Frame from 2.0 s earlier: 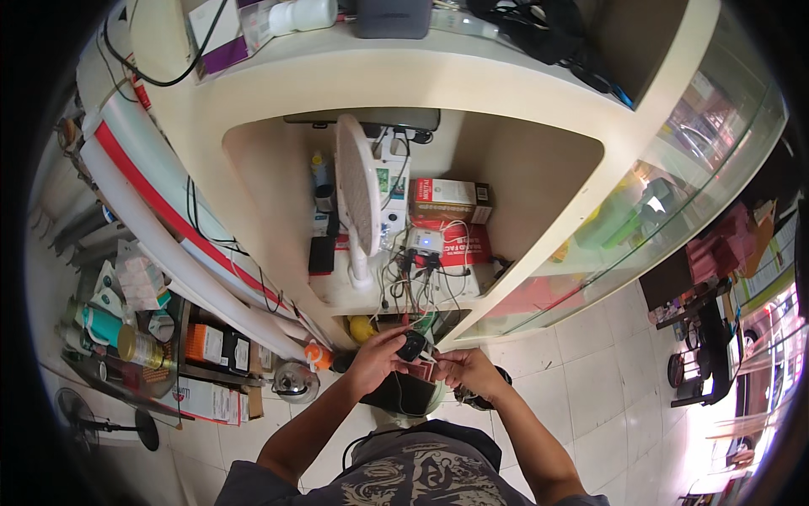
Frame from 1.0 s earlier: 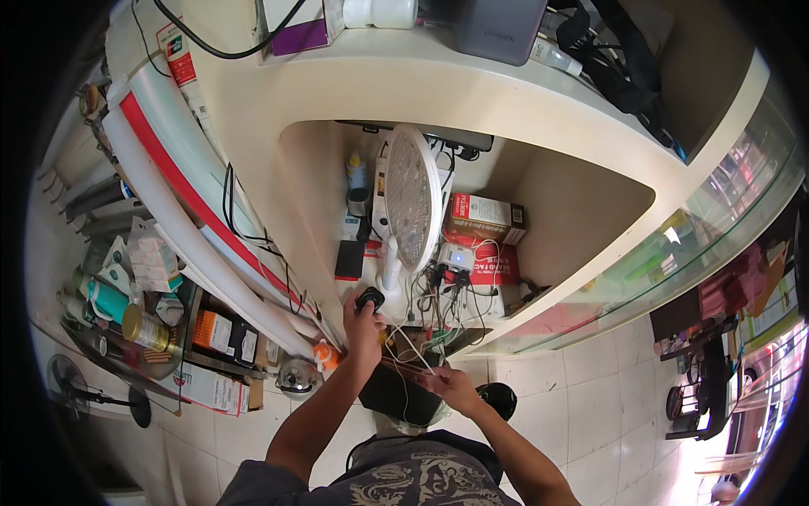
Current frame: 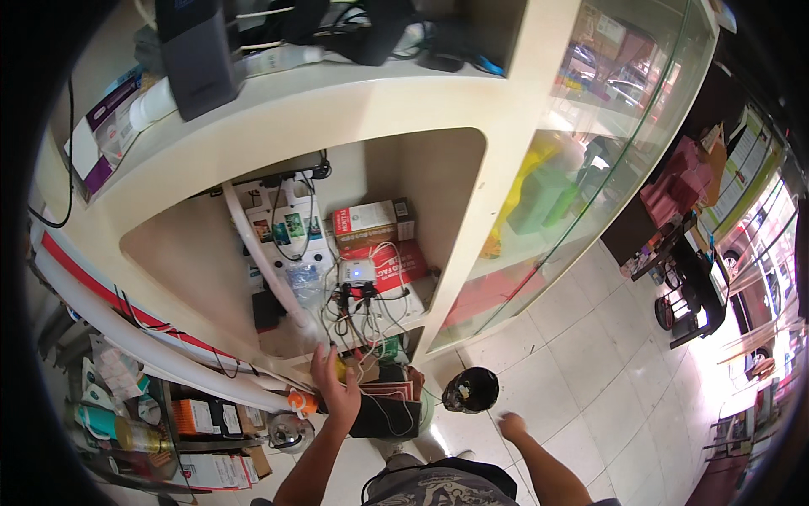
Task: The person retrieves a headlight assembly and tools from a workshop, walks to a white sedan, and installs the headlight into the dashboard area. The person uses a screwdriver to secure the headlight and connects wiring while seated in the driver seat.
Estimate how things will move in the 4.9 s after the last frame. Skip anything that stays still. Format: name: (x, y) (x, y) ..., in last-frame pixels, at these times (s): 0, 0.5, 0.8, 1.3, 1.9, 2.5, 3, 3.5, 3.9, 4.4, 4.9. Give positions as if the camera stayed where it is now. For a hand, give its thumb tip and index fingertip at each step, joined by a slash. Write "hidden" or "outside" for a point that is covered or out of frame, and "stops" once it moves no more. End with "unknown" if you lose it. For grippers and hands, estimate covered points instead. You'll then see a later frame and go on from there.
gold and red Moutai box: (373, 223) (373, 223) (363, 207) (423, 386) (617, 338) (640, 251) (570, 182) (544, 122) (523, 85) (510, 65) (530, 72)
left hand: (349, 370)/(334, 348) (362, 241)/(360, 194) (372, 222)/(350, 184) (415, 401)/(401, 387) (605, 332)/(606, 346) (626, 245)/(630, 259) (559, 180)/(559, 193) (536, 125)/(538, 133) (510, 90)/(519, 95) (503, 74)/(508, 80) (487, 82)/(486, 84)
right hand: (499, 422)/(500, 418) outside (513, 503)/outside (576, 464)/(573, 462) (626, 354)/(624, 350) (653, 260)/(650, 262) (584, 165)/(581, 160) (585, 163)/(590, 164) (552, 113)/(551, 114) (511, 77)/(516, 71) (535, 80)/(535, 84)

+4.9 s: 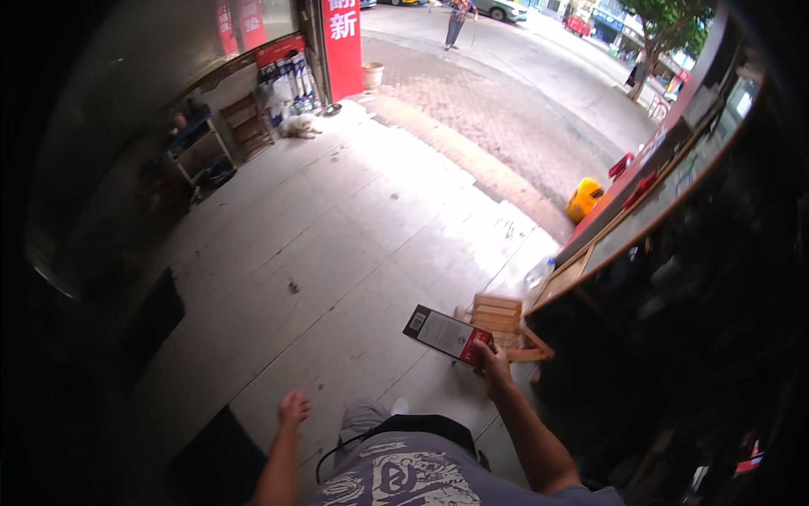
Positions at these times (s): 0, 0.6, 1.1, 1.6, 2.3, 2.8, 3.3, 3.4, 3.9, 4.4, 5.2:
gold and red Moutai box: (449, 335) (534, 227) (572, 147) (597, 107) (678, 158) (669, 151) hidden hidden hidden hidden hidden
left hand: (297, 392)/(300, 393) (375, 201)/(372, 204) (454, 167)/(450, 172) (475, 122)/(472, 126) (532, 118)/(530, 122) (527, 110)/(525, 113) (536, 85)/(534, 87) (522, 82)/(520, 83) (500, 101)/(501, 103) (452, 50)/(452, 51) (430, 46)/(431, 47)
right hand: (476, 342)/(477, 344) (540, 263)/(537, 274) (574, 180)/(576, 192) (602, 138)/(597, 142) (685, 180)/(683, 190) (633, 152)/(636, 153) (576, 134)/(575, 136) (568, 127)/(568, 128) (530, 65)/(530, 66) (500, 63)/(499, 65) (466, 43)/(466, 45)

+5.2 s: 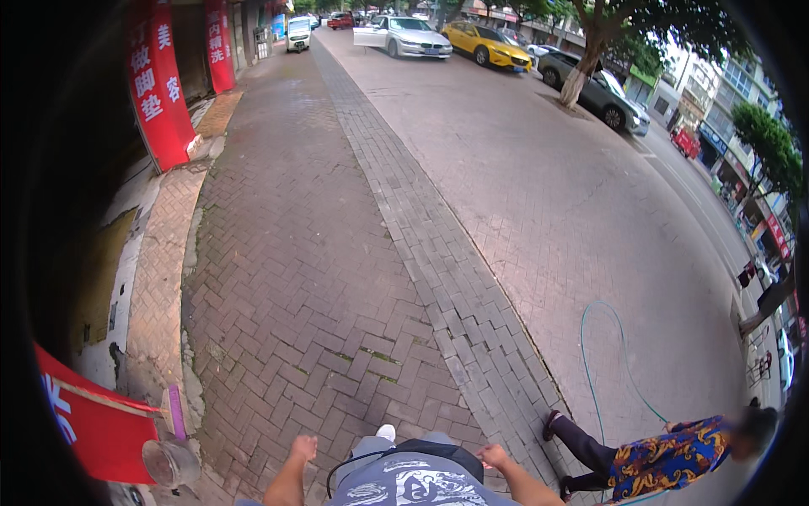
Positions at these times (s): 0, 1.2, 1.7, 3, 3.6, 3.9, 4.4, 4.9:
left hand: (317, 443)/(316, 452) (428, 496)/(429, 493) outside unknown
right hand: (481, 453)/(476, 455) (374, 355)/(373, 358) (254, 457)/(256, 454) unknown

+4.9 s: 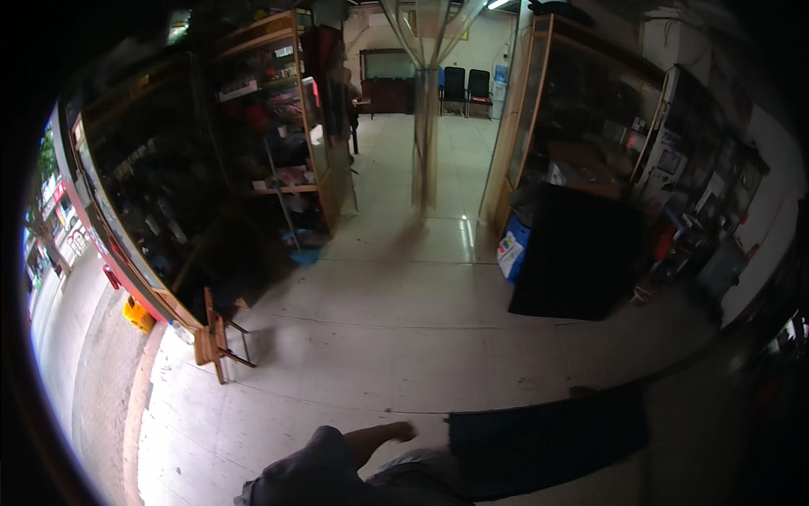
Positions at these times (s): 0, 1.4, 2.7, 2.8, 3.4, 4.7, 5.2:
black and yellow headlamp: hidden hidden (725, 219) (725, 219) (720, 221) (739, 269) (731, 280)
left hand: (415, 436)/(411, 438) (659, 333)/(657, 334) (703, 269)/(699, 271) (704, 273)/(700, 276) (720, 299)/(717, 300) (734, 272)/(735, 273) (726, 281)/(728, 285)
right hand: outside (704, 388)/(702, 391) (722, 231)/(722, 230) (721, 226)/(721, 226) (720, 218)/(721, 217) (734, 272)/(733, 270) (727, 281)/(723, 285)

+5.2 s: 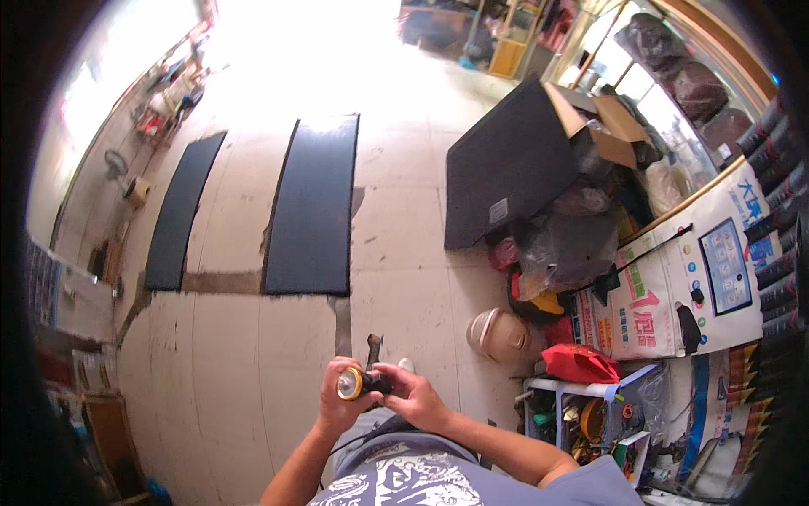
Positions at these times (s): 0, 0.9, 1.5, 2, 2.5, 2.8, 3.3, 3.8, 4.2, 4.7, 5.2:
black and yellow headlamp: (362, 382) (535, 436) (560, 459) (553, 457) (540, 407) (419, 315) (325, 146) (287, 85) (283, 51) (272, 75) (266, 37)
blue-handled screwdriver: hidden hidden outside outside (589, 406) (501, 300) (367, 147) (348, 89) (346, 55) (346, 31) (330, 16)
left hand: (384, 395)/(357, 372) (545, 421)/(535, 428) (569, 449)/(555, 455) (561, 443)/(549, 450) (536, 388)/(533, 390) (422, 293)/(427, 307) (334, 145)/(339, 157) (279, 89)/(289, 91) (281, 52)/(286, 56) (272, 79)/(272, 84) (267, 37)/(267, 41)
right hand: (379, 399)/(374, 366) (544, 456)/(539, 452) outside outside (597, 407)/(587, 417) (513, 299)/(510, 310) (367, 148)/(369, 151) (350, 90)/(351, 93) (397, 96)/(402, 104) (345, 30)/(348, 33) (328, 36)/(329, 36)

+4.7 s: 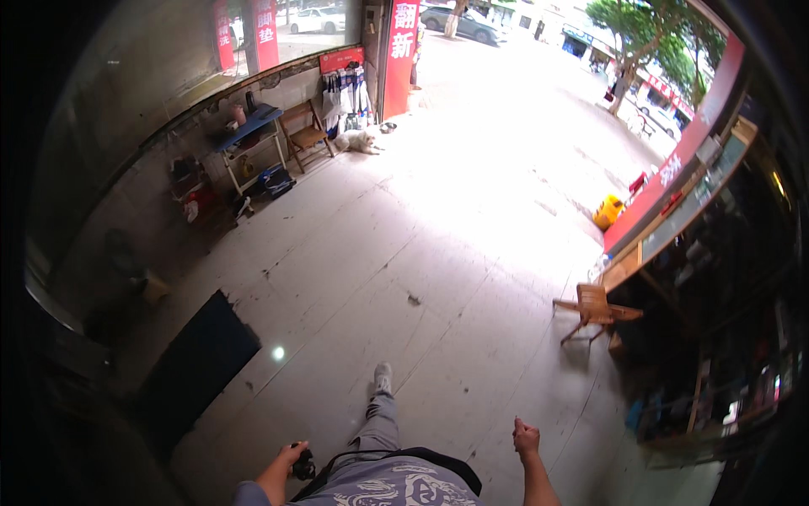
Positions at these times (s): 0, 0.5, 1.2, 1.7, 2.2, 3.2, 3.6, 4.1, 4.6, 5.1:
black and yellow headlamp: (302, 463) (372, 244) (417, 154) (426, 122) (442, 107) (423, 80) (414, 54) (413, 58) (397, 42) (395, 45)
blue-handled screwdriver: (517, 421) (533, 267) (527, 152) (509, 108) (496, 83) (455, 47) (445, 44) (436, 42) (422, 36) (411, 32)
left hand: (308, 442)/(307, 446) (383, 231)/(379, 239) (417, 145)/(414, 151) (430, 119)/(427, 122) (443, 103)/(437, 108) (423, 79)/(420, 82) (415, 53)/(412, 55) (413, 57)/(411, 59) (398, 41)/(395, 43) (393, 45)/(391, 46)
right hand: (518, 420)/(514, 437) (492, 346)/(493, 356) (526, 152)/(525, 157) (501, 142)/(503, 146) (495, 83)/(496, 86) (454, 47)/(454, 49) (451, 70)/(453, 72) (435, 42)/(435, 43) (429, 54)/(430, 55) (410, 33)/(410, 33)

